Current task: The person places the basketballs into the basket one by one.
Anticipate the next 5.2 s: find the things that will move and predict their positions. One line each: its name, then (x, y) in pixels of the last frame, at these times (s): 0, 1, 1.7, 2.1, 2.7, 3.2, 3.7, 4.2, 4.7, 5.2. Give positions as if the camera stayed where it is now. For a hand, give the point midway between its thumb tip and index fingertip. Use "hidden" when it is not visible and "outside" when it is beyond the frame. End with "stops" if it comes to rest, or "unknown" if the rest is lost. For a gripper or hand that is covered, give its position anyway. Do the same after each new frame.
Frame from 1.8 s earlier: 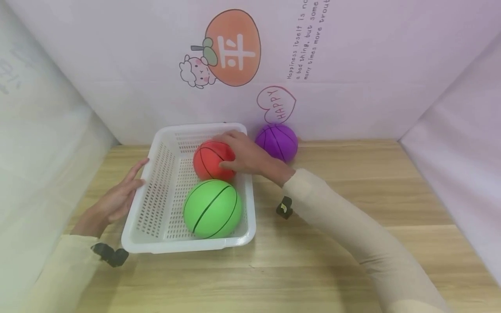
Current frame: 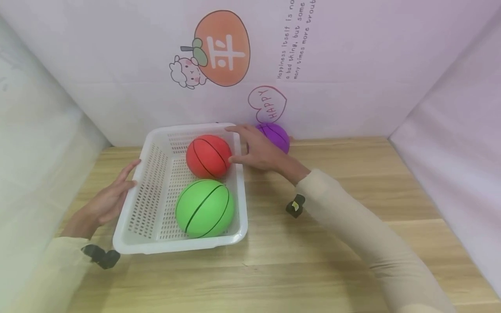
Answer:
right hand: (232, 144) (252, 139) (276, 137) (291, 136) (295, 137) (288, 136) (286, 136) (278, 134) stops

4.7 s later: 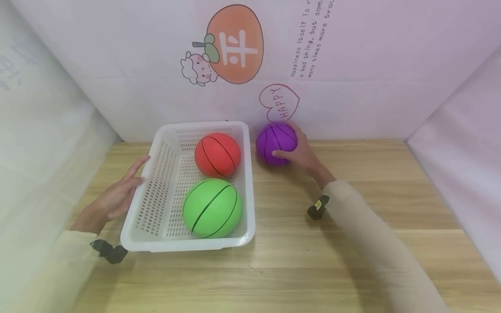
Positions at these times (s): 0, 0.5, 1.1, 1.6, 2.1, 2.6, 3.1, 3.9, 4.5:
purple basketball: (276, 143) (280, 144) (290, 142) (291, 138) (287, 135) (275, 131) (253, 131) (212, 140) (190, 144)
right hand: (283, 136) (287, 137) (300, 134) (301, 130) (297, 127) (285, 122) (262, 122) (218, 132) (193, 139)

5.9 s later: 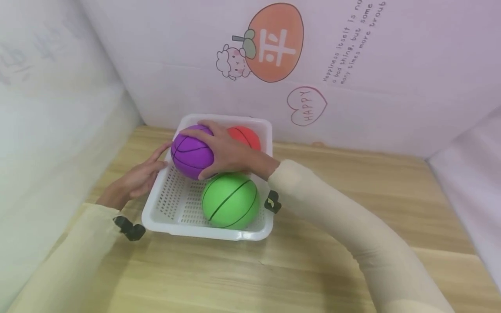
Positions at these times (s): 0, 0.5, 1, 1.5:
right hand: (194, 156) (193, 158) (205, 156) (231, 144)

